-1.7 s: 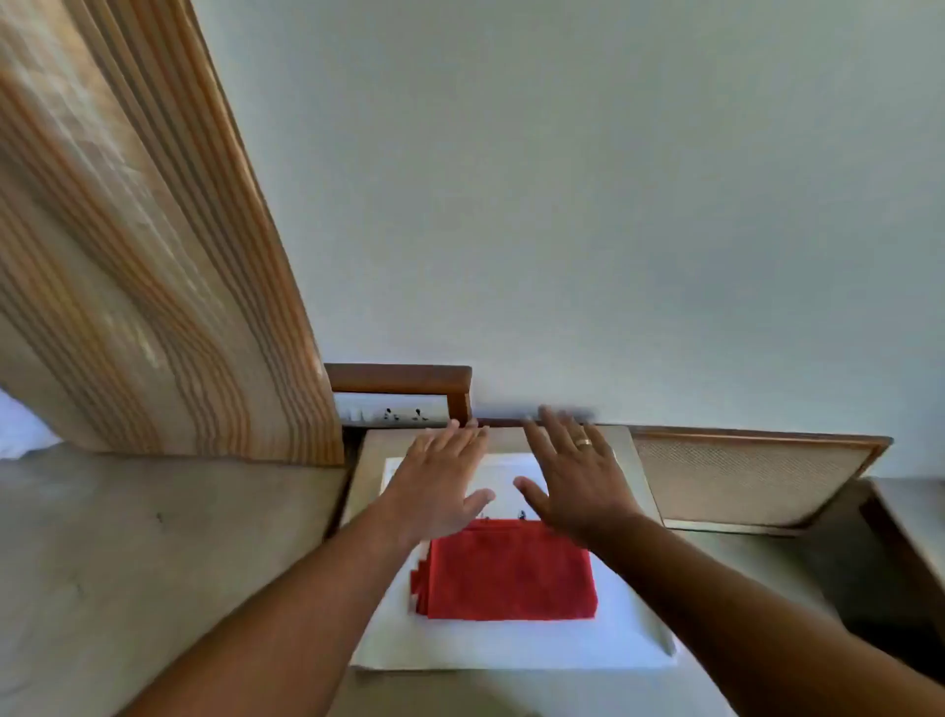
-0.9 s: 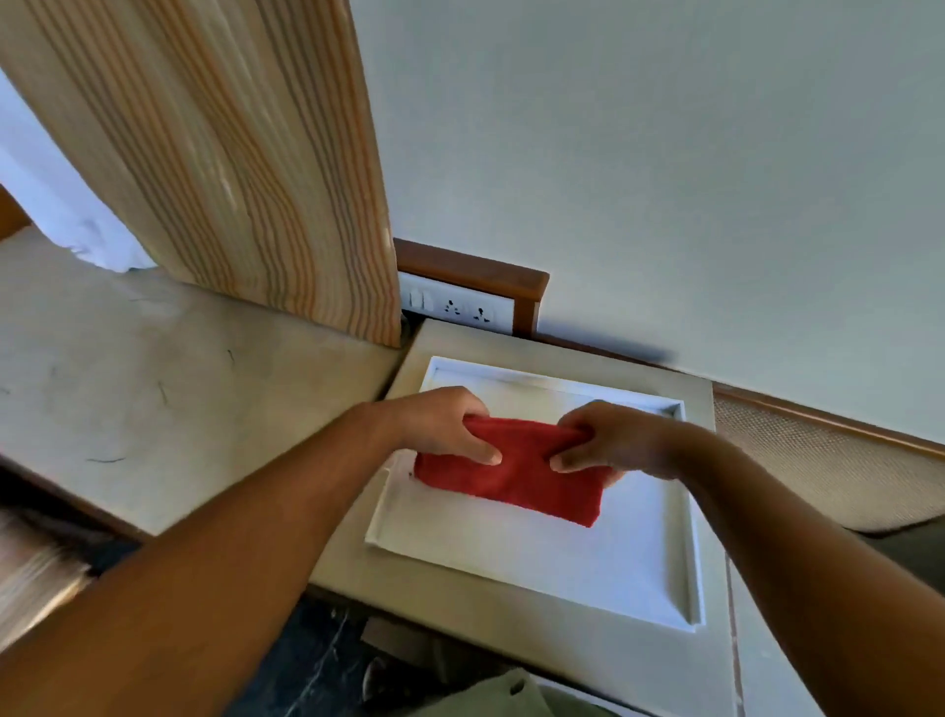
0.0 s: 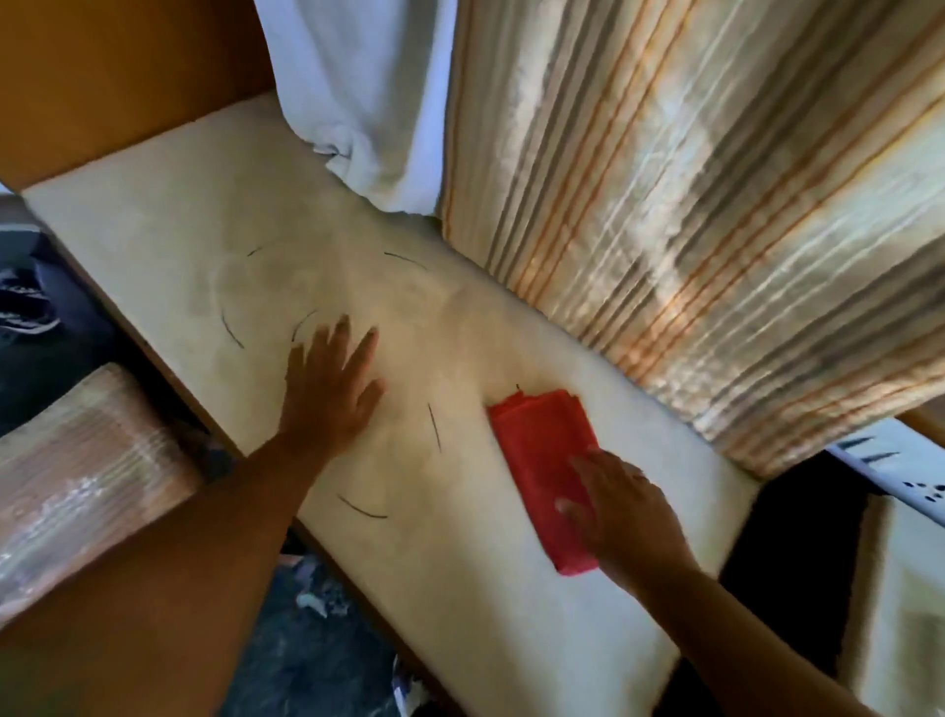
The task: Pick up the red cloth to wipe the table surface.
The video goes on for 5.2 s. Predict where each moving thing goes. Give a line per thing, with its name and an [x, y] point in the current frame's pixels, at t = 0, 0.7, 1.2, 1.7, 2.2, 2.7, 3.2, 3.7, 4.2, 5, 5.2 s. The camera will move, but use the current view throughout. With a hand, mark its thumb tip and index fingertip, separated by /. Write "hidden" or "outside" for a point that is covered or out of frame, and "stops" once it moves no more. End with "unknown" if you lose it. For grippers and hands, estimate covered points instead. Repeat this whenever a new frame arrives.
red cloth: [551, 476] [513, 492] [493, 496] [448, 492] [389, 501] [423, 479] [351, 506] [334, 459] [378, 501] [496, 385] [436, 374]
left hand: [378, 381]/[363, 333] [357, 371]/[329, 335] [353, 370]/[327, 336] [333, 370]/[325, 325] [299, 325]/[292, 287] [298, 324]/[292, 285] [295, 326]/[289, 286] [292, 324]/[285, 283] [291, 323]/[286, 281] [292, 325]/[293, 292] [290, 325]/[291, 293]
right hand: [560, 502]/[574, 463] [498, 515]/[475, 458] [471, 527]/[444, 467] [427, 523]/[397, 476] [354, 517]/[354, 465] [421, 482]/[403, 444] [317, 510]/[319, 470] [296, 461]/[295, 424] [340, 505]/[336, 469] [478, 393]/[495, 351] [415, 376]/[438, 333]

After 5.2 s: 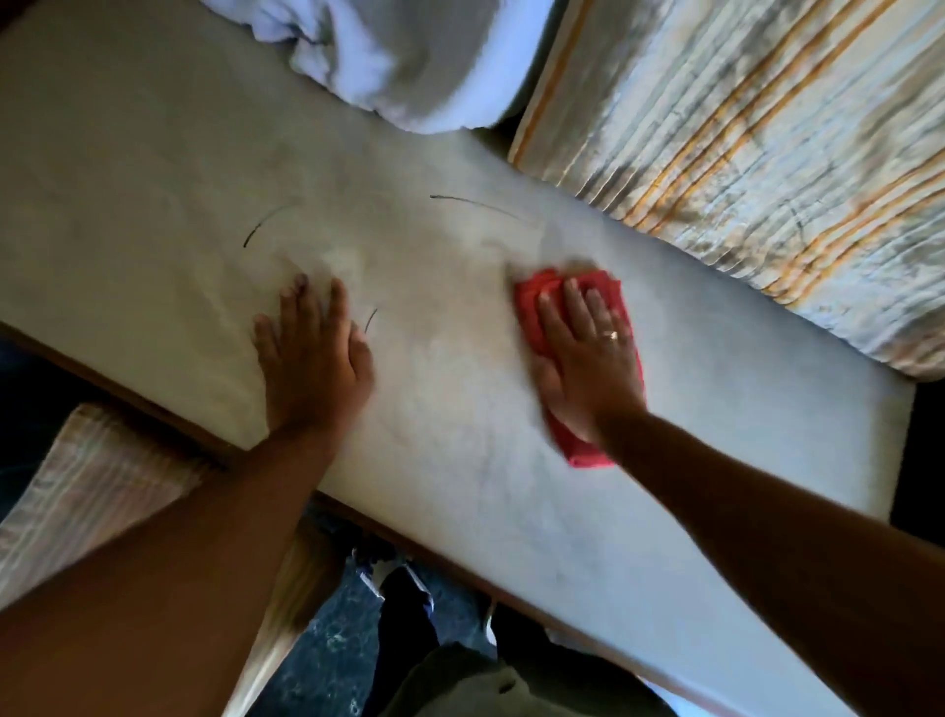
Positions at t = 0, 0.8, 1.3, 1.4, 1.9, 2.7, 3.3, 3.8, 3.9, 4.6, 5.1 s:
red cloth: [579, 364] [392, 315] [409, 268] [507, 255] [393, 320] [365, 424] [330, 442] [339, 449] [317, 408] [321, 199] [312, 215]
left hand: [354, 337]/[332, 288] [165, 225]/[128, 181] [166, 226]/[132, 183] [166, 227]/[132, 182] [165, 225]/[129, 180] [165, 228]/[129, 180] [172, 227]/[127, 172] [166, 221]/[124, 167] [168, 222]/[125, 169] [155, 222]/[125, 171] [158, 224]/[126, 172]
right hand: [536, 364]/[544, 300] [370, 309]/[371, 255] [383, 246]/[391, 203] [483, 220]/[504, 184] [379, 316]/[358, 275] [336, 429]/[303, 404] [311, 451]/[268, 446] [324, 472]/[280, 457] [295, 410]/[265, 406] [296, 195]/[281, 150] [290, 215]/[264, 178]

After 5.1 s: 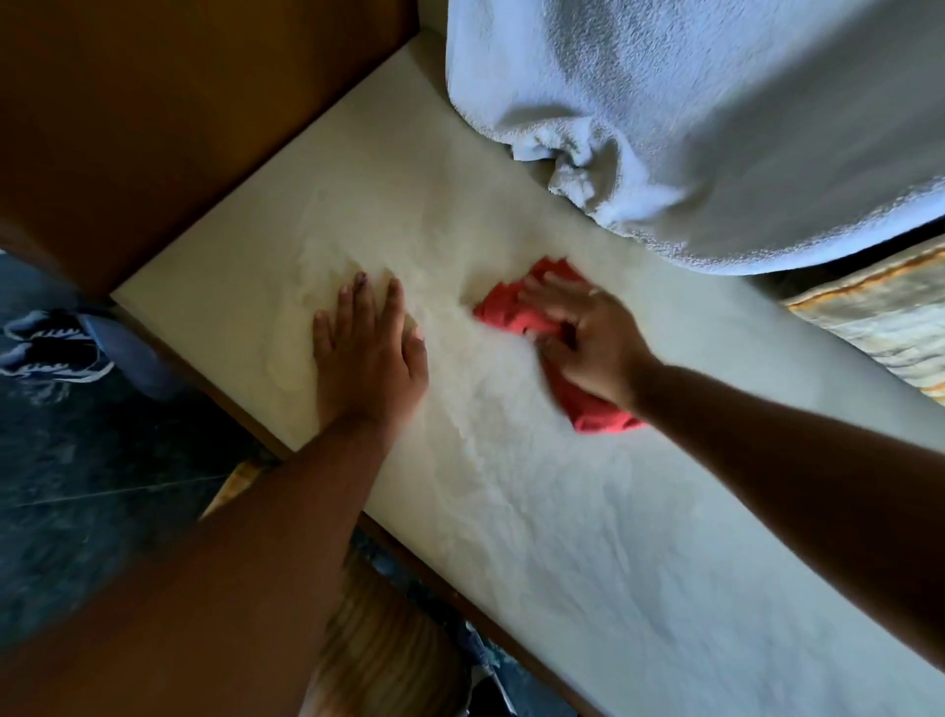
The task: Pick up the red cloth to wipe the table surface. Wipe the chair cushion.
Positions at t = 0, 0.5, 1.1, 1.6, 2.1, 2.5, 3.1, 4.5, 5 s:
red cloth: [564, 343] [617, 310] [641, 341] [589, 585] [392, 657] [178, 689] [246, 616] [244, 590] outside
left hand: [408, 335]/[387, 280] [408, 334]/[389, 283] [406, 335]/[387, 283] [574, 540]/[525, 462] [321, 663]/[316, 625] [85, 707]/[91, 689] [120, 647]/[112, 611] [108, 643]/[105, 608] [123, 685]/[85, 658]
right hand: [541, 340]/[519, 300] [575, 294]/[582, 242] [594, 340]/[590, 286] [665, 596]/[694, 545] [471, 646]/[452, 572] [232, 646]/[225, 630] [214, 658]/[203, 601] [203, 612]/[199, 567] outside

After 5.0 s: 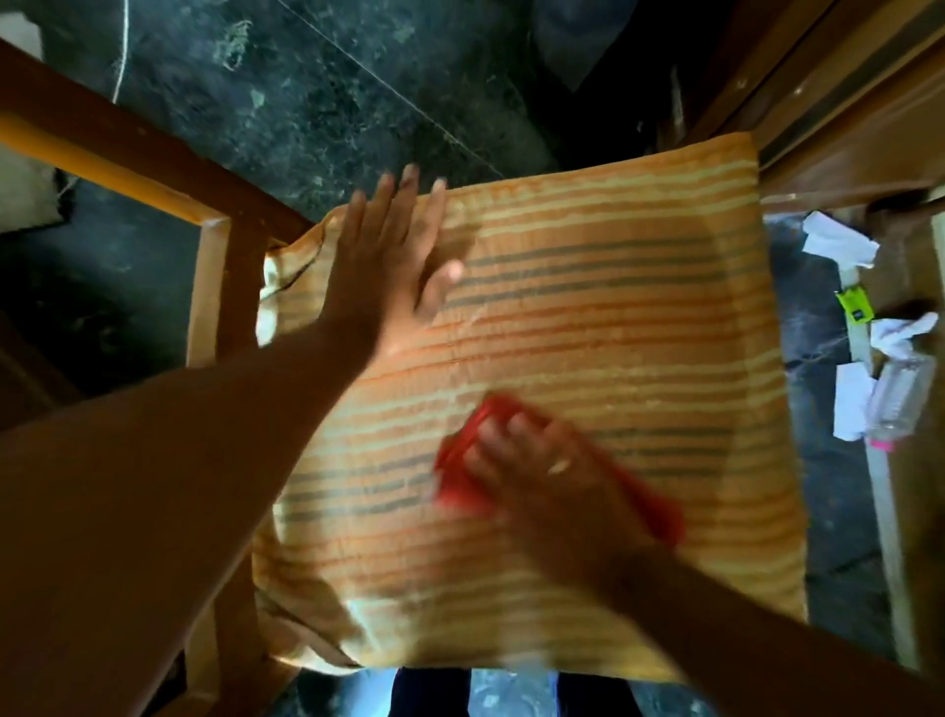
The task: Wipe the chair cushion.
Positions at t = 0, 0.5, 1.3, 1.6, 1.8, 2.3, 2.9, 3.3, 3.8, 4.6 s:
red cloth: [549, 476] [556, 514] [566, 573] [733, 309] [701, 251] [427, 543] [519, 517] [462, 251] [558, 217] [457, 402]
left hand: [453, 266]/[435, 198] [438, 305]/[429, 236] [438, 306]/[428, 236] [440, 303]/[427, 235] [442, 299]/[428, 233] [411, 251]/[413, 196] [392, 256]/[364, 198] [392, 441]/[334, 394] [390, 447]/[335, 400] [421, 246]/[417, 194]

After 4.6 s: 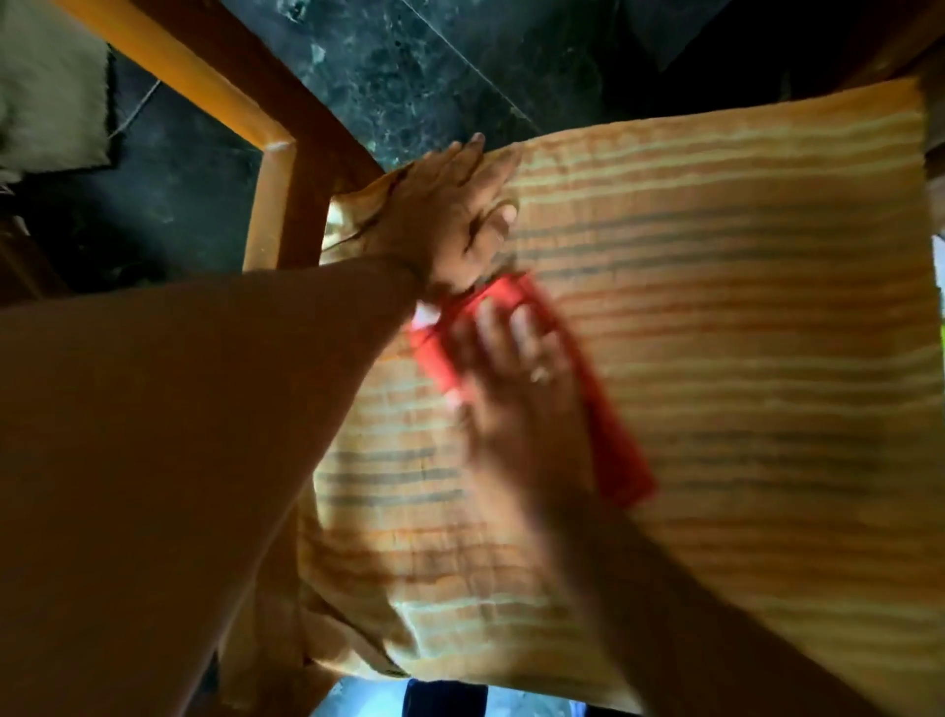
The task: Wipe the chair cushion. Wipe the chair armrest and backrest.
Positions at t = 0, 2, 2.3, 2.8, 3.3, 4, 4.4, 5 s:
red cloth: [532, 396] [847, 257] [651, 540] [657, 582] hidden hidden hidden hidden
left hand: [504, 210]/[503, 151] [596, 265]/[610, 192] [607, 272]/[612, 198] [615, 533]/[610, 461] unknown
right hand: [463, 395]/[472, 332] [782, 224]/[798, 164] [586, 608]/[574, 500] [734, 668]/[744, 625] unknown

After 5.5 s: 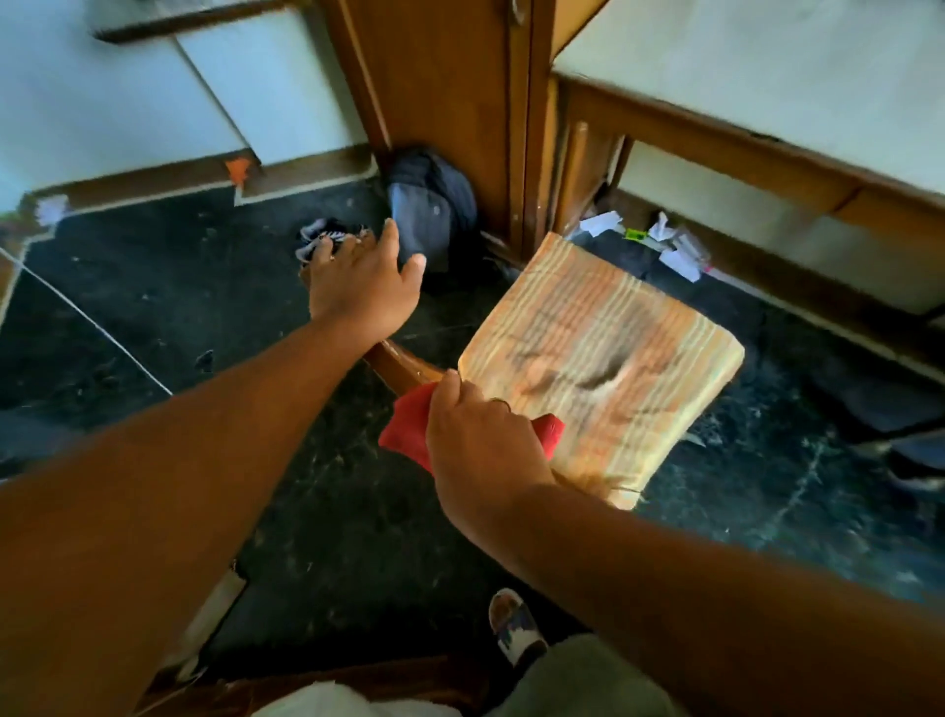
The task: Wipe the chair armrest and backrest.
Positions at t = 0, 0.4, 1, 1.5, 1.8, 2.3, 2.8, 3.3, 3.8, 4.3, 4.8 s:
red cloth: [458, 429] [667, 572] [686, 579] [446, 460] [495, 467] [447, 424] [420, 339] [410, 348] [398, 345] [481, 343] [457, 398]
left hand: [415, 254]/[384, 223] [418, 253]/[392, 220] [419, 250]/[395, 218] [395, 244]/[371, 205] [333, 226]/[301, 224] [352, 227]/[311, 218] [351, 231]/[314, 212] [351, 231]/[315, 213] [352, 233]/[315, 216] [354, 230]/[316, 214] [348, 222]/[315, 210]
right hand: [451, 457]/[453, 367] [656, 593]/[629, 510] [685, 599]/[673, 512] [445, 425]/[441, 404] [511, 421]/[474, 384] [470, 427]/[447, 392] [412, 355]/[417, 331] [414, 361]/[393, 347] [411, 378]/[387, 367] [470, 326]/[459, 323] [441, 364]/[438, 364]

